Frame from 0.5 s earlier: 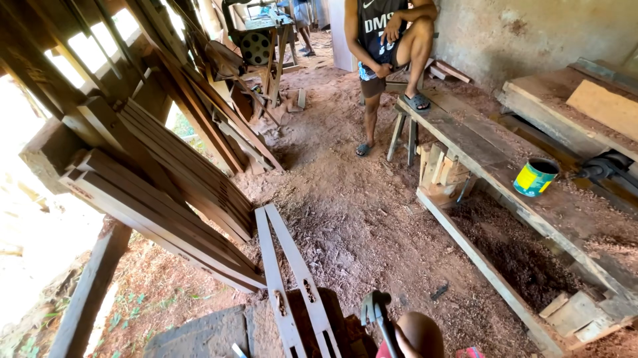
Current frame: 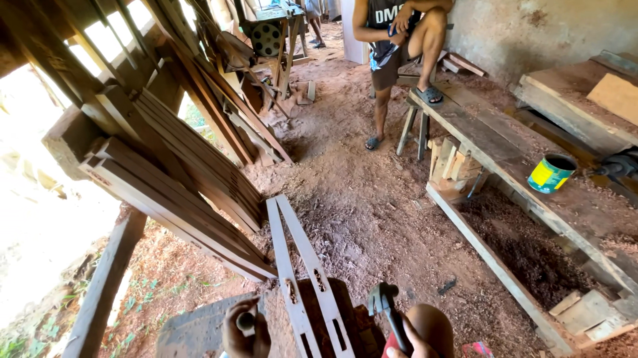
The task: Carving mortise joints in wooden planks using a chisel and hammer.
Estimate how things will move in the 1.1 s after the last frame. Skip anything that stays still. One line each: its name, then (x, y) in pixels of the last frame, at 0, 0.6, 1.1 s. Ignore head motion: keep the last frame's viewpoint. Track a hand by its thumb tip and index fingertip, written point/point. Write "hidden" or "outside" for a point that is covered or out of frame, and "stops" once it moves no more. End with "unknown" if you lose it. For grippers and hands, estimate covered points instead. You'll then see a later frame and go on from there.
claw hammer with dark handle: (395, 322) (404, 332) (417, 337)
narrow chisel with round handle: (246, 320) (290, 274) (315, 299)
left hand: (258, 314)/(249, 308) (303, 267)/(302, 272) (321, 297)/(325, 293)
right hand: (394, 349)/(398, 312) (395, 349)/(397, 327) (404, 350)/(405, 309)

